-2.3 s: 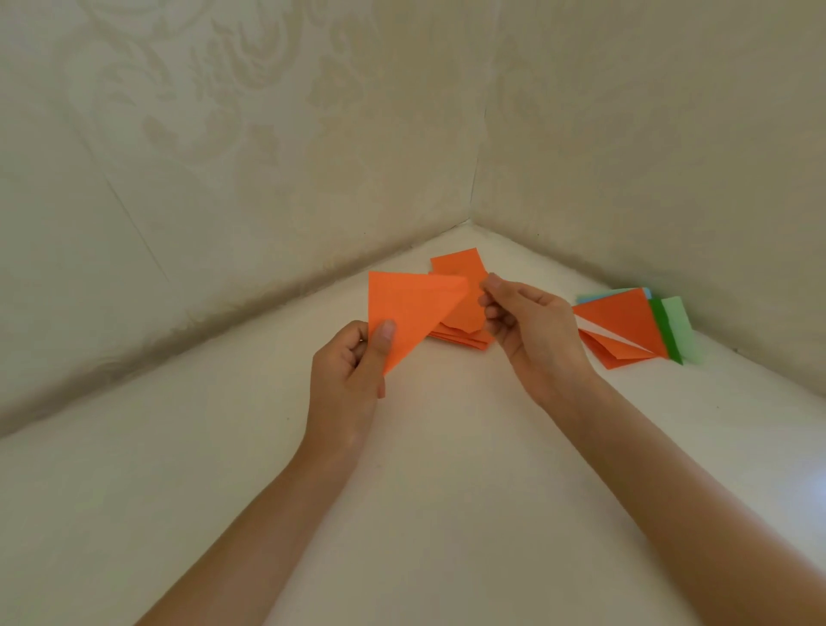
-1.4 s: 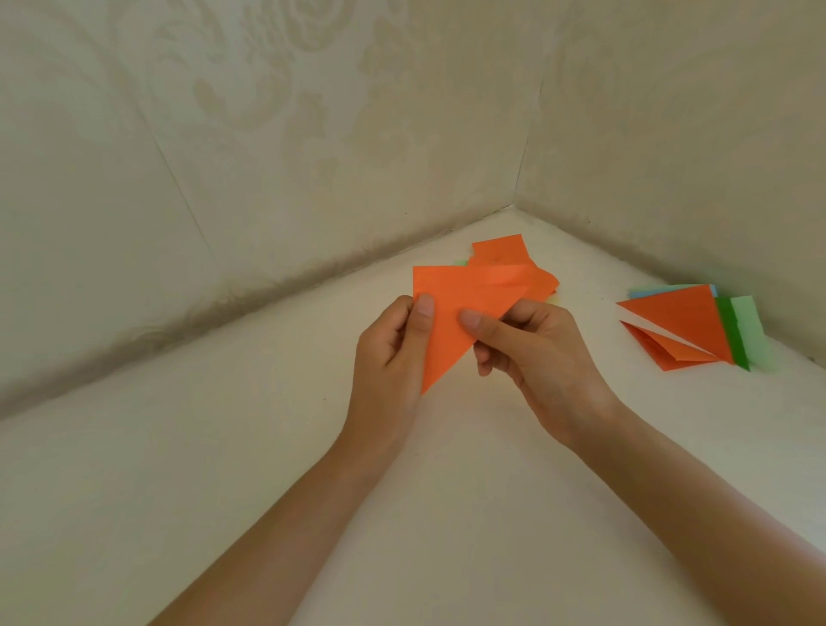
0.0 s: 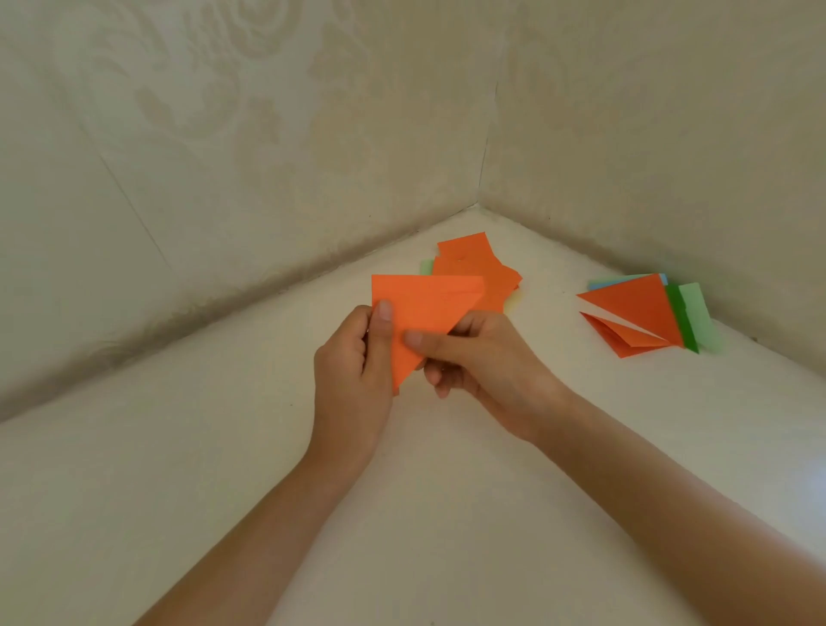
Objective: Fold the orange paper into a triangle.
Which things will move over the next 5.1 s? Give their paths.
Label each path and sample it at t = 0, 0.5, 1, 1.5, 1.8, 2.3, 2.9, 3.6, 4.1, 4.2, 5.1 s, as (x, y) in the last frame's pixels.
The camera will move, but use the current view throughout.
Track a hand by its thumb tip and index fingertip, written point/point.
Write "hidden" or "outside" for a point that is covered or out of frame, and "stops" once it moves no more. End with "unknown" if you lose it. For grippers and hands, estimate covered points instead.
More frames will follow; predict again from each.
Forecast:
orange paper sheet: (416, 307) (423, 326) (435, 330) (409, 346) (407, 352) stops
left hand: (383, 303)/(388, 348) (430, 327)/(418, 339) (408, 358)/(421, 347) (385, 373)/(411, 364) (368, 407)/(411, 393) (365, 408)/(411, 401) (363, 410)/(414, 398) (372, 412)/(418, 398) (367, 416)/(424, 397) (366, 414)/(424, 397) (372, 415)/(423, 402)
right hand: (406, 338)/(410, 349) (446, 310)/(455, 313) (439, 335)/(454, 315) (439, 375)/(428, 374) (431, 395)/(423, 390) (437, 396)/(431, 395) (431, 398)/(432, 395) (430, 398)/(431, 396) (432, 393)/(427, 377) (440, 386)/(426, 374) (499, 381)/(432, 389)

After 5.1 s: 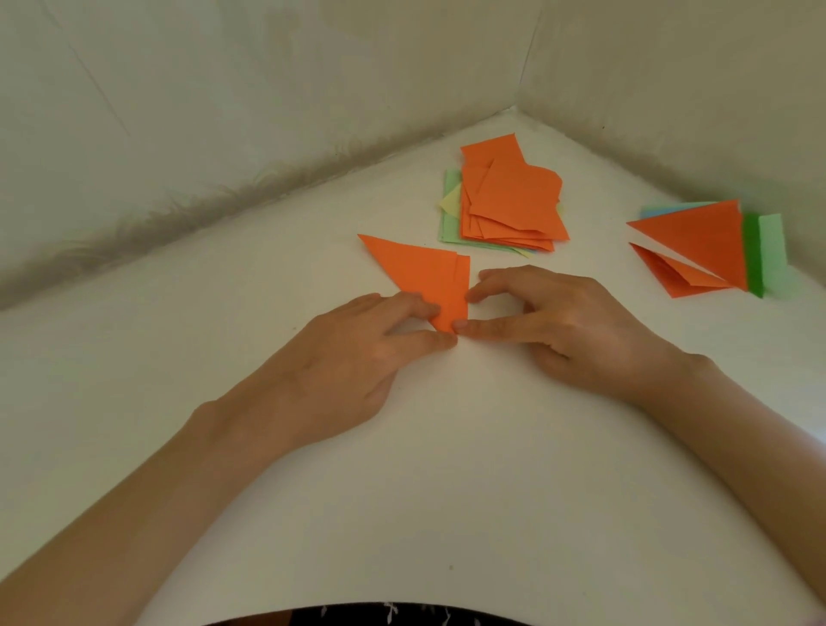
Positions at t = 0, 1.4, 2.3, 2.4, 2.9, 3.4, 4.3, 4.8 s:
orange paper sheet: (429, 276) (444, 289) (444, 290) (446, 286) (446, 289) (447, 285) (454, 303) (440, 319)
left hand: (388, 345)/(445, 335) (413, 336)/(404, 334) (395, 327)/(429, 319) (389, 330)/(427, 324) (379, 336)/(408, 328) (353, 297)/(383, 303) (401, 315)/(423, 278) (389, 277)/(413, 290)
right hand: (536, 316)/(455, 321) (441, 324)/(440, 323) (462, 292)/(476, 278) (478, 284)/(486, 270) (506, 309)/(448, 324) (449, 312)/(445, 309) (460, 325)/(438, 263) (461, 282)/(452, 251)

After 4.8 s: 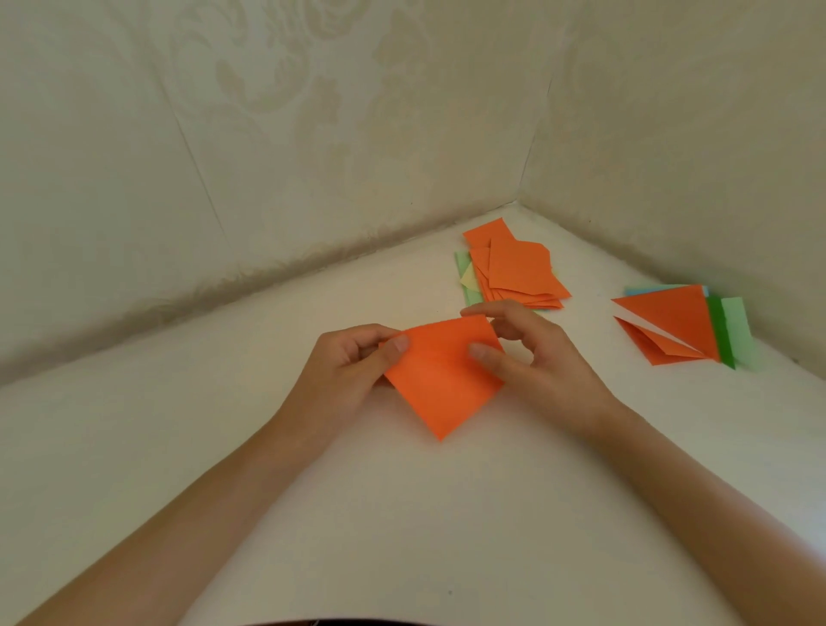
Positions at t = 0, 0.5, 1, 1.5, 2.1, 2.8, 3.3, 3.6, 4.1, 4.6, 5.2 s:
orange paper sheet: (447, 372) (470, 352) (477, 352) (454, 305) (433, 298) (467, 325) (478, 352) (474, 381) (470, 395) (481, 357) (482, 362)
left hand: (406, 336)/(425, 347) (402, 347)/(440, 353) (422, 368)/(438, 345) (421, 341)/(421, 343) (405, 331)/(396, 313) (414, 338)/(429, 328) (421, 356)/(421, 335) (435, 366)/(439, 378) (445, 381)/(435, 393) (423, 360)/(420, 353) (422, 357)/(428, 361)
right hand: (464, 343)/(457, 318) (483, 315)/(487, 294) (487, 312)/(494, 298) (436, 352)/(446, 372) (471, 342)/(472, 353) (449, 345)/(471, 286) (475, 321)/(482, 344) (454, 349)/(464, 363) (446, 365)/(446, 375) (471, 330)/(489, 350) (469, 329)/(482, 344)

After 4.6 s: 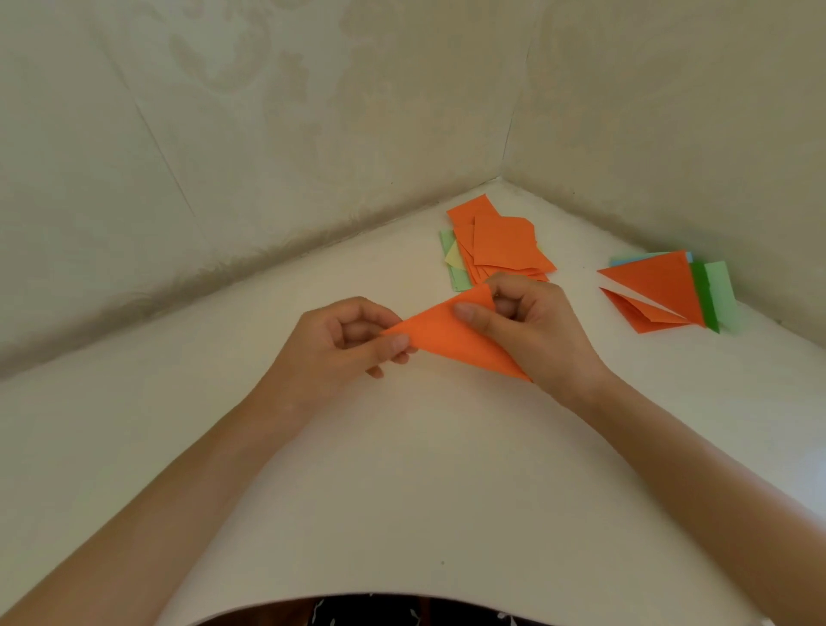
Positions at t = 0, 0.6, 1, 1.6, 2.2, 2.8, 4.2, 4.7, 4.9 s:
orange paper sheet: (466, 333) (467, 338) (445, 339) (431, 322) (419, 310) (415, 311) (417, 335) (450, 307) (460, 305)
left hand: (407, 339)/(404, 332) (406, 336)/(413, 340) (422, 326)/(416, 355) (408, 317)/(403, 345) (393, 307)/(390, 338) (397, 313)/(398, 335) (426, 362)/(426, 357) (418, 328)/(418, 333) (443, 324)/(444, 336)
right hand: (454, 307)/(474, 326) (453, 306)/(466, 320) (426, 363)/(422, 339) (467, 347)/(467, 339) (456, 336)/(452, 333) (473, 292)/(478, 343) (444, 321)/(464, 358) (448, 331)/(459, 336) (480, 327)/(486, 335)

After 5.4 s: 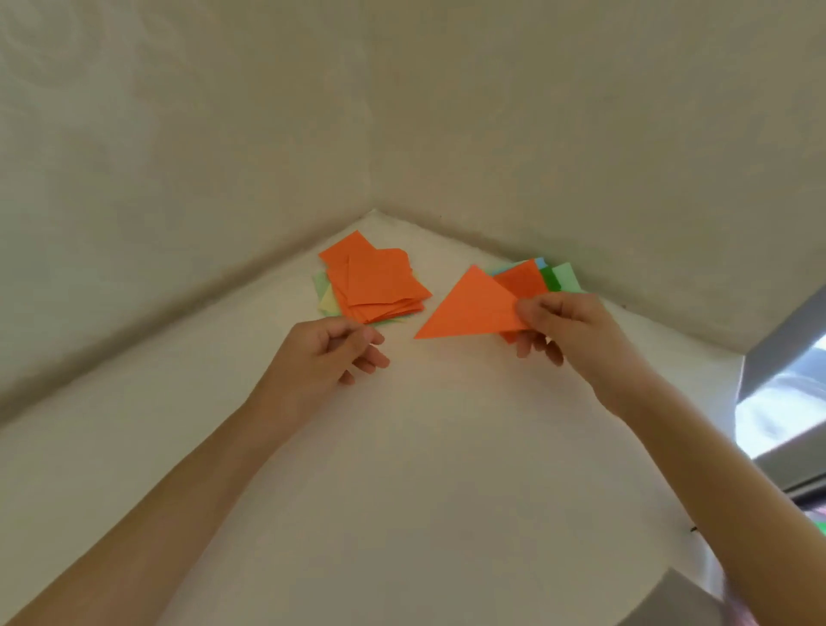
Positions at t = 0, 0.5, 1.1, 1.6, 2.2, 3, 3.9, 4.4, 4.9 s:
orange paper sheet: (478, 308) (525, 295) (522, 281) (514, 292) stops
orange paper sheet: (382, 278) (382, 278) (382, 278) (382, 278) (370, 296) (319, 393) (313, 390) stops
left hand: (368, 329)/(382, 341) (393, 335)/(411, 345) (335, 361)/(359, 370) (306, 360)/(329, 367) (260, 394)/(276, 407) (260, 433)/(273, 430) (262, 420)/(252, 429) (260, 428)/(248, 433) (261, 428)/(249, 430)
right hand: (518, 302)/(518, 334) (569, 305)/(558, 276) (508, 316)/(520, 271) (520, 281)/(511, 262) (386, 325)/(379, 321) (324, 439)/(320, 425) (298, 376)/(327, 384) (285, 373)/(316, 379) (286, 374)/(317, 376)

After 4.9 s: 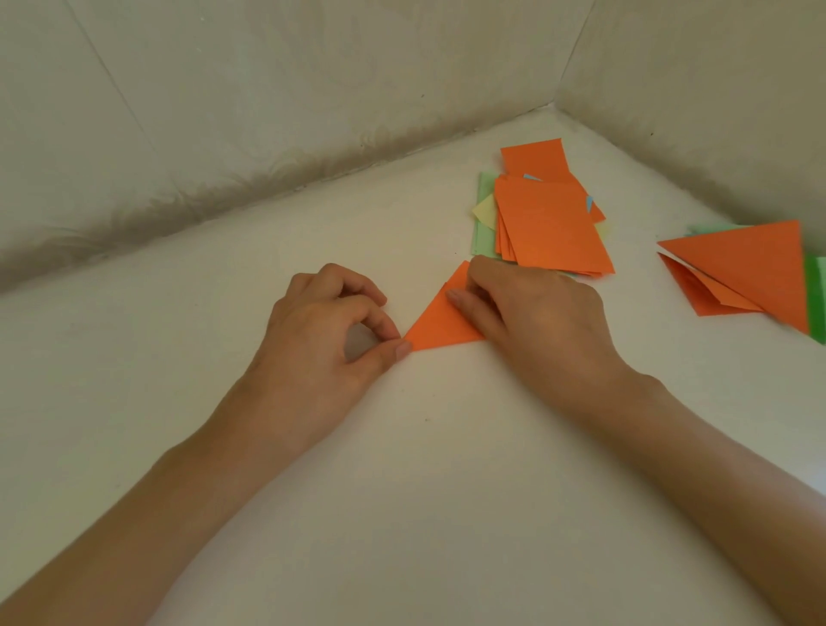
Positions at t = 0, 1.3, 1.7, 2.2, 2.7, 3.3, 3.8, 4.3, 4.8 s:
orange paper sheet: (463, 315) (473, 311) (477, 311) (472, 310) (469, 312) (484, 325) (483, 336) (503, 352) (525, 344)
left hand: (408, 342)/(398, 341) (403, 373)/(409, 357) (388, 374)/(405, 360) (428, 366)/(447, 335) (372, 371)/(364, 363) (431, 317)/(449, 303) (443, 320)/(422, 272) (457, 318)/(445, 286) (469, 296)/(466, 307)
right hand: (449, 287)/(481, 301) (530, 330)/(468, 323) (586, 319)/(538, 326) (531, 337)/(481, 322) (526, 337)/(481, 325) (483, 369)/(467, 325) (492, 348)/(470, 318) (506, 329)/(516, 312) (509, 310)/(523, 305)

